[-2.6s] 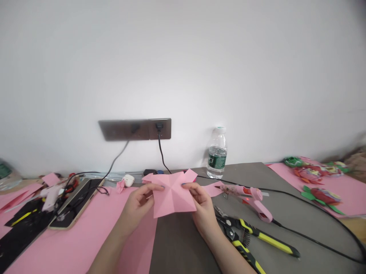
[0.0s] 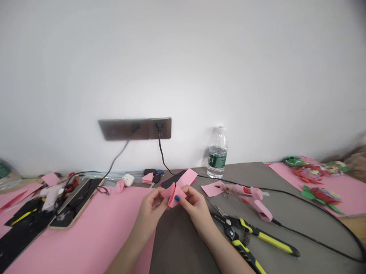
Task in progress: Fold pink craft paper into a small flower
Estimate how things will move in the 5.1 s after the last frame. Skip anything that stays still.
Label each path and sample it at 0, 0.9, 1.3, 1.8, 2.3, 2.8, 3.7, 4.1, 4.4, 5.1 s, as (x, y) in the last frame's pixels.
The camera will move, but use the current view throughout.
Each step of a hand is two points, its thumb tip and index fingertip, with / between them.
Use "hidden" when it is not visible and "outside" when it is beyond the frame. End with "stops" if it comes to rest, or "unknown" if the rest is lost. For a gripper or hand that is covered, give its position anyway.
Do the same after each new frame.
pink creased origami paper square: (173, 195) (169, 198) (166, 204) (170, 197) (171, 188) (168, 189) (169, 192) (172, 188) (168, 187) (170, 182)
left hand: (173, 197)/(174, 197) (165, 192)/(166, 187) (162, 192)/(162, 185) (160, 188)/(160, 192) (154, 186)/(158, 190) (151, 195)/(157, 195) (157, 197)/(162, 198) (162, 193)/(161, 195) (155, 194)/(157, 192) (156, 189)/(148, 191)
right hand: (176, 195)/(178, 198) (184, 188)/(176, 186) (176, 201)/(171, 191) (182, 189)/(180, 190) (189, 185)/(184, 194) (191, 189)/(184, 190) (183, 192)/(186, 184) (181, 194)/(181, 191) (181, 196)/(180, 193) (185, 189)/(189, 191)

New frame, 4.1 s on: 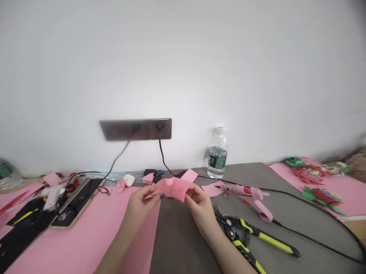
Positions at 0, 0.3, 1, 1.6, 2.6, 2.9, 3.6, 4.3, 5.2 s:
pink creased origami paper square: (173, 188) (169, 187) (171, 182) (172, 195) (175, 202) (176, 203) (176, 203) (178, 206) (179, 207)
left hand: (163, 193)/(162, 195) (156, 194)/(158, 192) (157, 189)/(149, 191) (166, 196)/(167, 186) (169, 195)/(173, 199) (169, 194)/(174, 197) (170, 197)/(169, 207) (171, 199)/(172, 207) (174, 200)/(174, 209)
right hand: (182, 194)/(182, 191) (181, 196)/(180, 193) (185, 190)/(189, 191) (175, 198)/(174, 195) (176, 197)/(172, 190) (176, 197)/(172, 191) (180, 193)/(175, 190) (191, 186)/(190, 190) (188, 186)/(186, 200)

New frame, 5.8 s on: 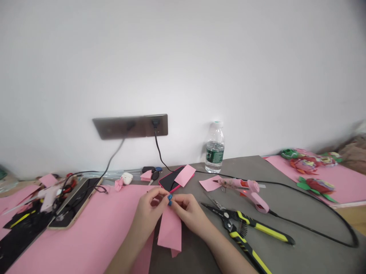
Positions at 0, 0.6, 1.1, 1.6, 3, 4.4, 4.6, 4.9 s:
pink creased origami paper square: (170, 227) (152, 203) (145, 198) (164, 210) (173, 203) (173, 193) (170, 190) (169, 187)
left hand: (170, 195)/(171, 199) (142, 178)/(138, 190) (132, 175)/(126, 188) (159, 186)/(158, 194) (161, 195)/(152, 204) (157, 189)/(161, 184) (163, 194)/(162, 181) (160, 190)/(161, 183)
right hand: (166, 200)/(174, 214) (168, 198)/(169, 218) (182, 183)/(175, 190) (167, 198)/(169, 202) (184, 184)/(185, 192) (185, 182)/(182, 188) (184, 184)/(178, 182) (181, 187)/(178, 179)

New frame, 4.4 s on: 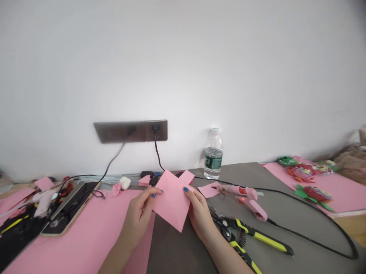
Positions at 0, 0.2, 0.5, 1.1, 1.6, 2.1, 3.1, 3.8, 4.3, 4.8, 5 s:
pink creased origami paper square: (172, 199) (169, 196) (167, 193) (171, 219) (169, 220) (170, 214) (170, 205) (166, 201) (163, 195) (160, 186) (162, 188)
left hand: (155, 195)/(160, 190) (162, 200)/(161, 186) (158, 196)/(159, 188) (167, 207)/(171, 210) (166, 207)/(164, 217) (162, 202)/(159, 211) (161, 205)/(164, 196) (151, 194)/(151, 182) (146, 197)/(152, 190) (144, 194)/(147, 195) (149, 197)/(151, 198)
right hand: (184, 188)/(180, 194) (183, 190)/(177, 188) (180, 193)/(177, 185) (177, 196)/(184, 187) (174, 199)/(171, 205) (189, 192)/(168, 201) (177, 190)/(176, 198) (177, 187)/(176, 193) (183, 190)/(177, 187) (175, 192)/(173, 194) (175, 192)/(174, 192)

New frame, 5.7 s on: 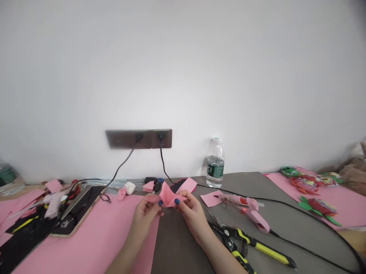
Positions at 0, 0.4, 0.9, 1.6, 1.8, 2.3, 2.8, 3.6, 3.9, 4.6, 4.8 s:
pink creased origami paper square: (168, 196) (169, 200) (169, 205) (163, 206) (167, 212) (175, 218) (163, 214) (164, 216) (163, 211) (158, 212) (158, 215)
left hand: (162, 201)/(162, 202) (165, 204)/(164, 205) (169, 205)/(171, 205) (167, 202)/(163, 213) (167, 204)/(162, 219) (173, 210)/(167, 225) (164, 203)/(163, 210) (164, 203)/(165, 209) (158, 200)/(161, 205) (158, 202)/(159, 207) (161, 204)/(159, 215)
right hand: (176, 198)/(177, 200) (174, 202)/(174, 203) (168, 207)/(172, 208) (168, 205)/(173, 207) (169, 205)/(172, 212) (175, 199)/(178, 211) (169, 205)/(172, 214) (168, 205)/(169, 218) (173, 202)/(164, 205) (167, 217)/(162, 213) (164, 218)/(162, 219)

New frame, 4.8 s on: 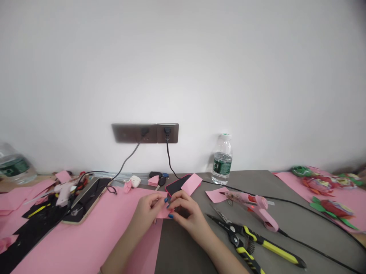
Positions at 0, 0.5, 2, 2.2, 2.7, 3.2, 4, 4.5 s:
pink creased origami paper square: (163, 209) (172, 200) (173, 202) stops
left hand: (167, 198)/(164, 208) (172, 198)/(174, 196) (177, 202)/(175, 197) (178, 203)/(176, 199) (173, 198)/(177, 199) (179, 207)/(176, 195) (175, 201)/(174, 209) (171, 200)/(170, 210)
right hand: (169, 212)/(167, 212) (176, 200)/(179, 206) (179, 196)/(180, 203) (180, 196)/(181, 204) (176, 198)/(181, 204) (179, 197)/(181, 209) (178, 200)/(176, 186) (181, 199)/(177, 187)

